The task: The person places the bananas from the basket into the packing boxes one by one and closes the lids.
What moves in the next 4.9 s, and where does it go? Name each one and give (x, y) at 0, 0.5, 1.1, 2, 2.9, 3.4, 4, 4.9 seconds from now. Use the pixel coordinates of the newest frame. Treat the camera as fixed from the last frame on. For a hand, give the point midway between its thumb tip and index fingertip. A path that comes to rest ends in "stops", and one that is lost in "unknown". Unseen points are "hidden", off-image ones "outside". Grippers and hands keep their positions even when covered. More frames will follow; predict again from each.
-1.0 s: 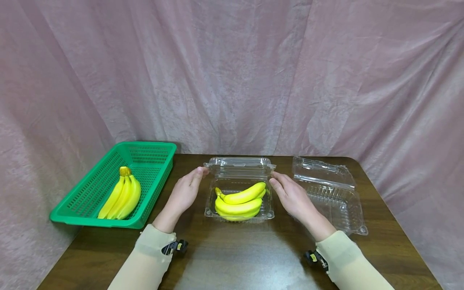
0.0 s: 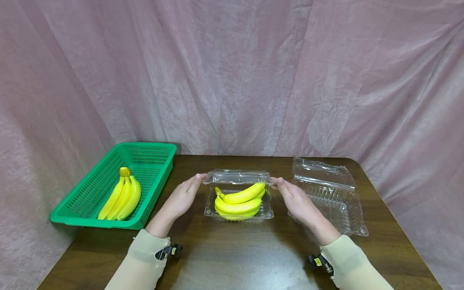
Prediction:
left hand: (202, 175) (203, 174) (209, 176) (212, 181) (211, 186) (208, 188) (208, 191) (206, 200)
right hand: (272, 178) (270, 176) (268, 178) (266, 178) (268, 184) (267, 188) stops

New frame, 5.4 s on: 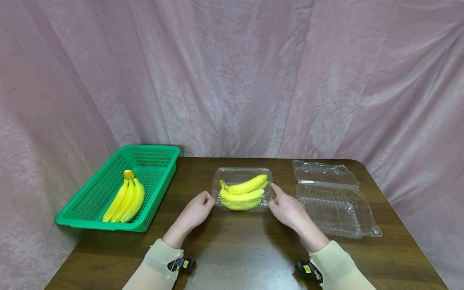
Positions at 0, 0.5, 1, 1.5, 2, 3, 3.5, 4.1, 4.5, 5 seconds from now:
left hand: (209, 202) (209, 202) (209, 202) (209, 199) (210, 190) (218, 189) (222, 193) (224, 195) (223, 194) (220, 192)
right hand: (270, 191) (270, 191) (270, 191) (270, 191) (271, 191) (263, 196) (261, 198) (260, 200) (259, 198) (255, 195)

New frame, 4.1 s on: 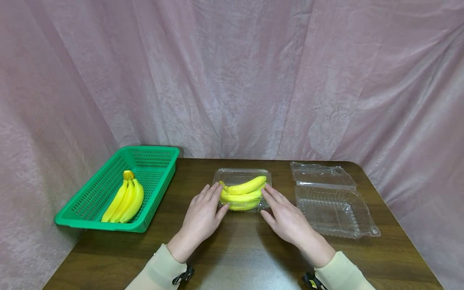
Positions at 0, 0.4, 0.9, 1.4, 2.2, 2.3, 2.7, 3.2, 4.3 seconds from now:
clear plastic clamshell box with bananas: (242, 190) (241, 190) (238, 187) (233, 184) (223, 179) (222, 178) (218, 175) (215, 173) (213, 172)
left hand: (223, 195) (223, 195) (220, 193) (215, 190) (207, 183) (206, 181) (202, 178) (199, 176) (198, 174)
right hand: (259, 200) (258, 199) (254, 196) (249, 193) (237, 187) (235, 187) (230, 184) (227, 182) (225, 180)

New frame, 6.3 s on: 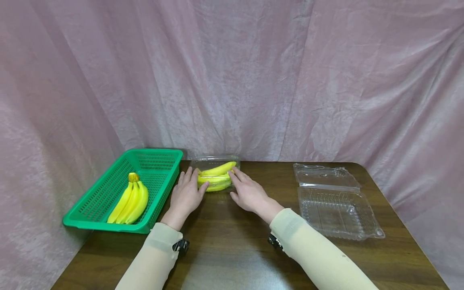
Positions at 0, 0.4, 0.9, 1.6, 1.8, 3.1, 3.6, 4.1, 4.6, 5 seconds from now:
right hand: (228, 182) (233, 184) (242, 187) (257, 190) (262, 192) (312, 200) (325, 202) (338, 205) (344, 206) (347, 207)

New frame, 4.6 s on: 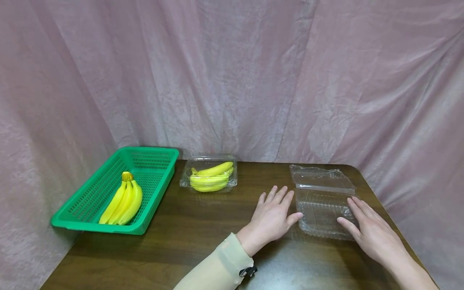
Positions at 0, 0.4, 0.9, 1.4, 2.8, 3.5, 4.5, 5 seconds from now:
empty clear plastic clamshell box: (329, 201) (329, 201) (329, 201) (328, 202) (326, 202) (316, 199) (302, 197) (295, 196)
left hand: (295, 201) (300, 204) (302, 207) (302, 210) (300, 211) (293, 209) (280, 206) (273, 206)
right hand: (340, 208) (343, 209) (345, 210) (346, 211) (347, 211) (336, 209) (321, 207) (314, 205)

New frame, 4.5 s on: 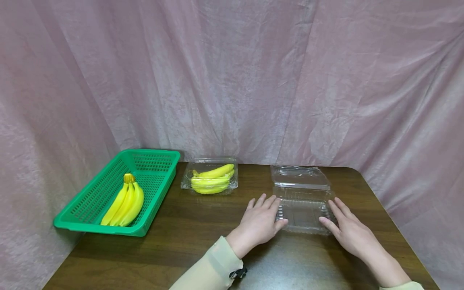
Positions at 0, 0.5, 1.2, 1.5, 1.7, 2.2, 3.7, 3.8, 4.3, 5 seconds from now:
empty clear plastic clamshell box: (303, 199) (295, 198) (287, 197) (283, 197) (280, 197) (274, 195) stops
left hand: (280, 208) (274, 208) (265, 207) (262, 206) (258, 206) unknown
right hand: (322, 209) (315, 207) (306, 206) (303, 205) (301, 206) (295, 207) (292, 207) stops

